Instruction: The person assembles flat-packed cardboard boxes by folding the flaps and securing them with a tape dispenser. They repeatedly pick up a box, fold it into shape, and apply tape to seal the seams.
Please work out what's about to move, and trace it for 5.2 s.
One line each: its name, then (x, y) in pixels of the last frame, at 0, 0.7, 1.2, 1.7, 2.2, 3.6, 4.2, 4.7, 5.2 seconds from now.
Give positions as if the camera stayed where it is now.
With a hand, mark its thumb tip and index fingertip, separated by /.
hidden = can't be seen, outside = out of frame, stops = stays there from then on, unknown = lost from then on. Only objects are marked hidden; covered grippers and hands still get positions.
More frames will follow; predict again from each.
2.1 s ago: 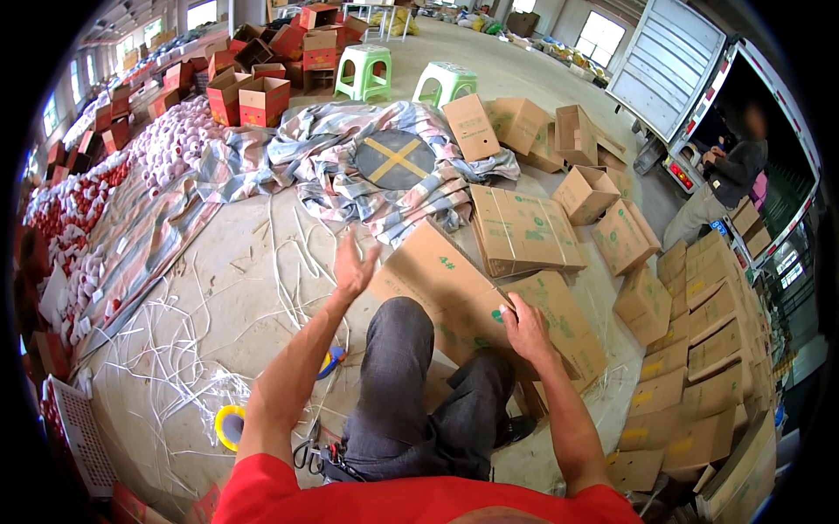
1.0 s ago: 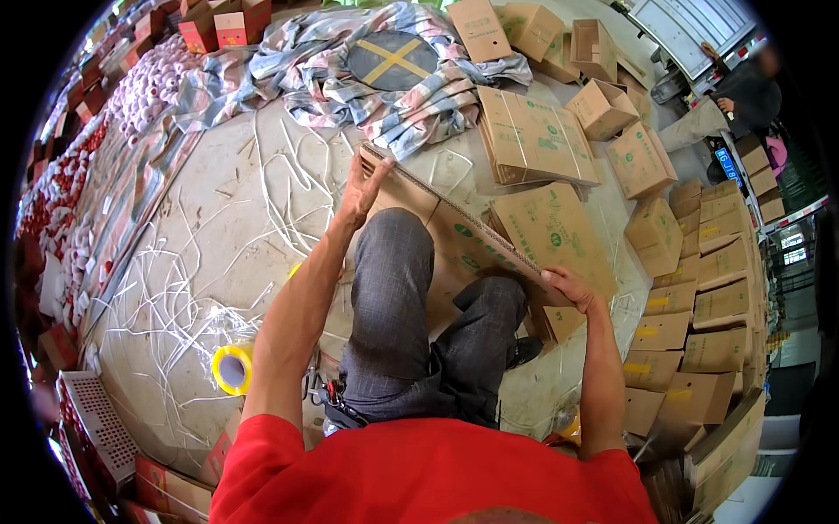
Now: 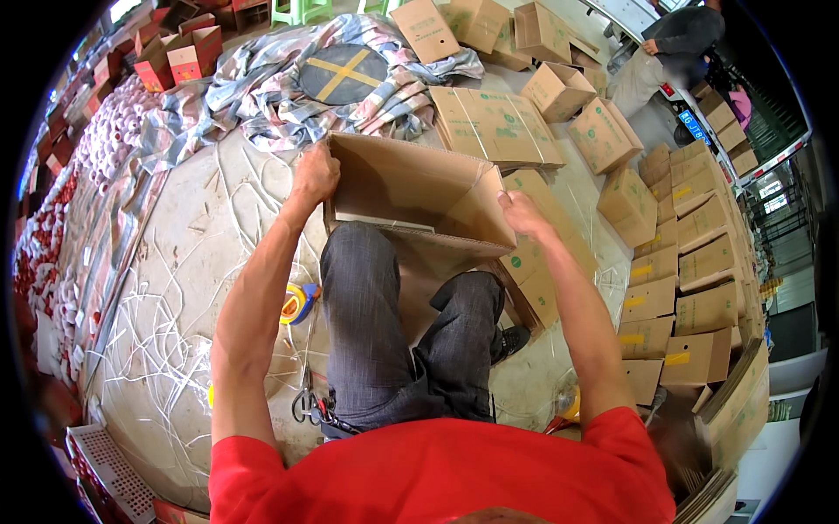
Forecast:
brown cardboard box with green print: (417, 210) (392, 219) (386, 215) (399, 206) (382, 212) (381, 222) (391, 215) (389, 213) (387, 209)
blue and orange tape dispenser: (296, 303) (296, 303) (296, 303) (296, 303) (296, 303) (296, 303) (292, 303) (289, 302) (266, 294)
left hand: (331, 159)/(325, 154) (363, 221)/(356, 204) (370, 233)/(366, 219) (361, 204)/(339, 170) (340, 220)/(322, 186) (416, 206)/(422, 178) (384, 187)/(380, 160) (301, 317)/(292, 304) (282, 304)/(263, 301)
right hand: (498, 191)/(501, 204) (417, 227)/(421, 211) (434, 216)/(425, 209) (457, 204)/(475, 186) (443, 220)/(445, 216) (440, 217)/(455, 204) (462, 203)/(453, 214) stops

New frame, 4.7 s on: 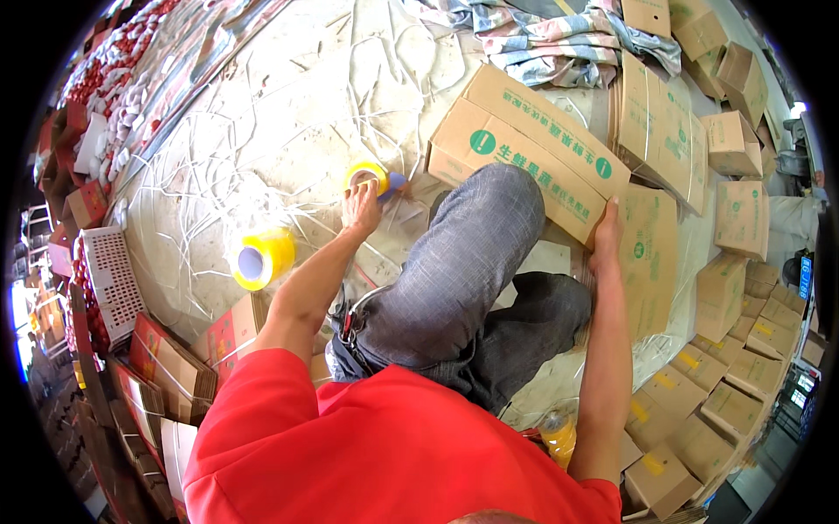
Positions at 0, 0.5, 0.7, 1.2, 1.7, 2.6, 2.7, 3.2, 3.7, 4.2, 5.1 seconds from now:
brown cardboard box with green print: (527, 151) (527, 146) (517, 138) (485, 145) stops
blue and orange tape dispenser: (372, 182) (350, 170) (387, 140) (590, 132) (601, 144) (600, 147) (596, 146) (600, 148) (613, 168) (605, 165) (598, 171)
left hand: (377, 201)/(375, 184) (363, 188)/(344, 173) (392, 164)/(375, 137) (562, 148)/(569, 104) (564, 154)/(584, 113) (570, 160)/(590, 120) (567, 160)/(587, 120) (572, 158)/(587, 121) (566, 171)/(614, 149) (569, 171)/(601, 156) (565, 169)/(591, 159)
right hand: (615, 198)/(597, 196) (611, 193)/(594, 192) (599, 174)/(585, 177) (586, 167)/(574, 168) (596, 163)/(594, 167) (624, 155)/(592, 144) (619, 153)/(587, 144) (602, 155)/(582, 154) (617, 178)/(604, 181) (634, 206)/(628, 222) (563, 189)/(551, 201)

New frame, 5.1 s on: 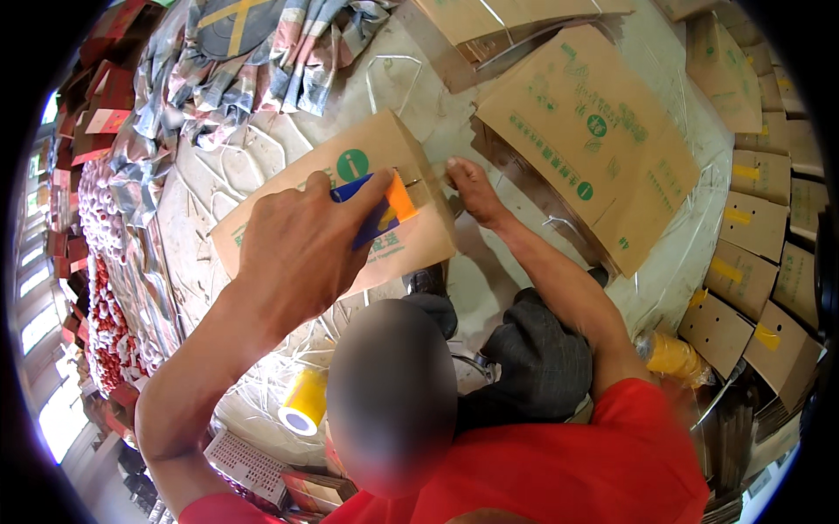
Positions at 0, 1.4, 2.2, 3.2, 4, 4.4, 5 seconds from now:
brown cardboard box with green print: (343, 203) (343, 203) (345, 213) (337, 192) (405, 157) (418, 167) (389, 176)
blue and orange tape dispenser: (378, 207) (389, 208) (348, 222) (224, 283) (274, 275) (310, 252) (318, 288)
left hand: (357, 234)/(377, 177) (366, 229)/(373, 196) (331, 223)/(337, 206) (223, 302)/(231, 262) (299, 286)/(269, 261) (325, 262)/(314, 234) (331, 258)/(332, 246)
right hand: (447, 162)/(450, 182) (450, 169)/(453, 139) (412, 170)/(427, 164) (405, 151)/(425, 143) (483, 96)/(507, 99) (507, 87)/(519, 95) (470, 75)/(486, 74)

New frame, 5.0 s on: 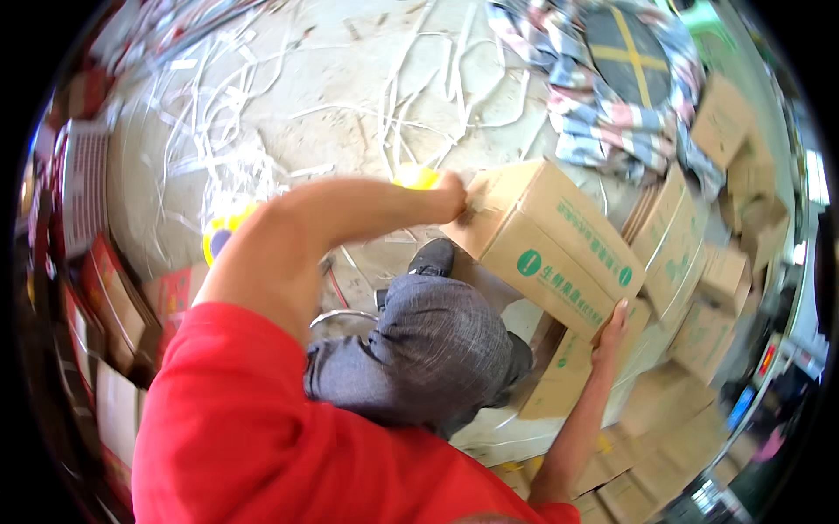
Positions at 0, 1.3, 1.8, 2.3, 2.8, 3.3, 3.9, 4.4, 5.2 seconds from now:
brown cardboard box with green print: (551, 246) (567, 261) (549, 288) (739, 395) hidden hidden hidden hidden hidden
brown cardboard box with green print: (566, 369) (566, 369) (566, 369) (566, 369) (566, 369) (566, 369) (597, 362) (601, 380) (590, 438)
left hand: (443, 199)/(450, 193) (540, 173)/(537, 153) (489, 215)/(493, 222) (592, 359)/(622, 329) unknown
right hand: (632, 289)/(623, 285) (638, 327)/(623, 317) (629, 339)/(624, 336) (531, 388)/(533, 384) (476, 425)/(481, 419) (495, 393)/(495, 392) (518, 395)/(519, 403) (521, 392)/(515, 392) (575, 461)/(575, 453)

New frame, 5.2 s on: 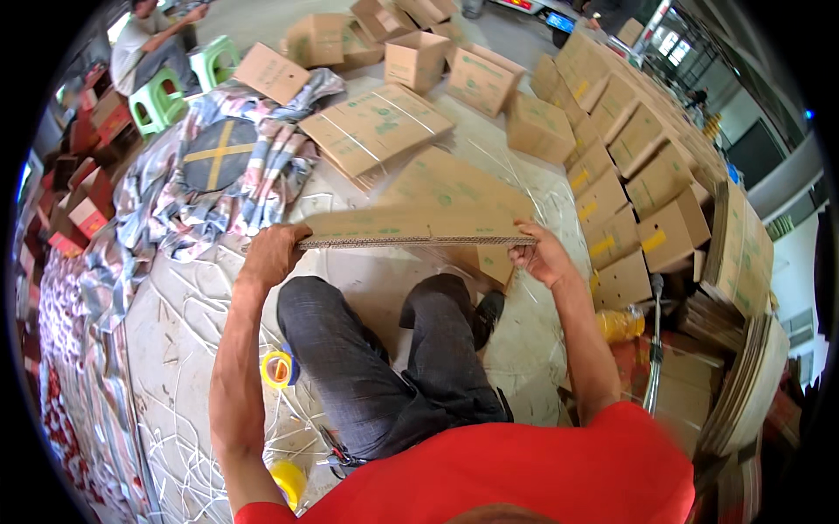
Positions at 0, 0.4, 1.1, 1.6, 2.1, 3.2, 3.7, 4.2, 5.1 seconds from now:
brown cardboard box with green print: (413, 229) (368, 274) (335, 274) (345, 265) (338, 225) (307, 238) stops
left hand: (299, 250)/(304, 226) (271, 262)/(269, 262) (243, 237)/(201, 250) (249, 249)/(212, 252) (238, 237)/(238, 241) (280, 252)/(265, 251) (301, 263)/(279, 259) (287, 247)/(267, 229) (296, 192)/(284, 164)
right hand: (522, 221)/(514, 222) (468, 238)/(473, 256) (434, 251)/(433, 254) (430, 246)/(436, 240) (415, 198)/(427, 204) (345, 240)/(351, 220) (365, 204)/(360, 205) (373, 226)/(377, 219) (368, 238)/(371, 227)

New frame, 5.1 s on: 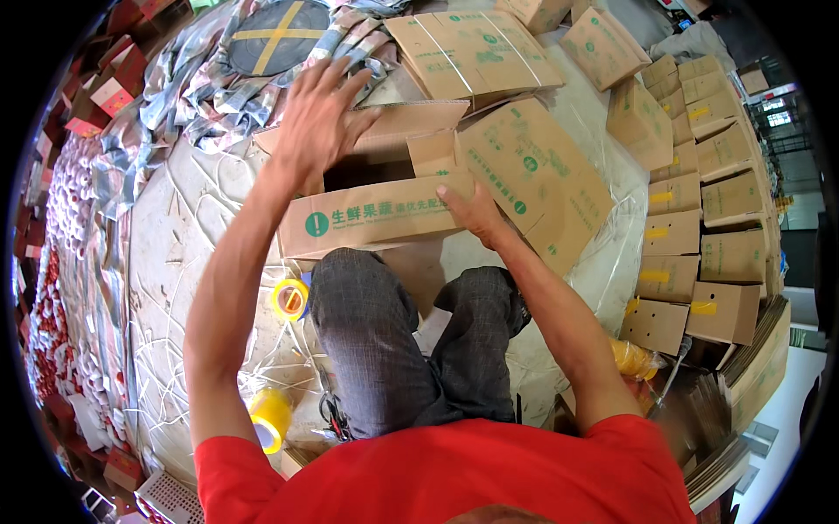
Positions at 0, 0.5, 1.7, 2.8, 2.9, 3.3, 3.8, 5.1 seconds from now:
brown cardboard box with green print: (374, 183) (375, 187) (392, 157) (358, 188) (351, 188) (342, 208) stops
blue and orange tape dispenser: (292, 299) hidden (307, 258) (254, 289) (258, 259) (358, 164) (368, 158) (375, 173)
left hand: (369, 114)/(361, 72) (407, 167)/(407, 133) (292, 271)/(279, 259) (272, 309)/(239, 289) (280, 291)/(239, 253) (363, 189)/(352, 138) (371, 184)/(362, 134) (365, 188)/(394, 151)
right hand: (440, 191)/(445, 175) (440, 189)/(454, 164) (463, 144)/(457, 150) (438, 151)/(436, 157) (424, 150)/(420, 158) (412, 156)/(410, 164) (423, 131)/(405, 161) (495, 143)/(501, 163)

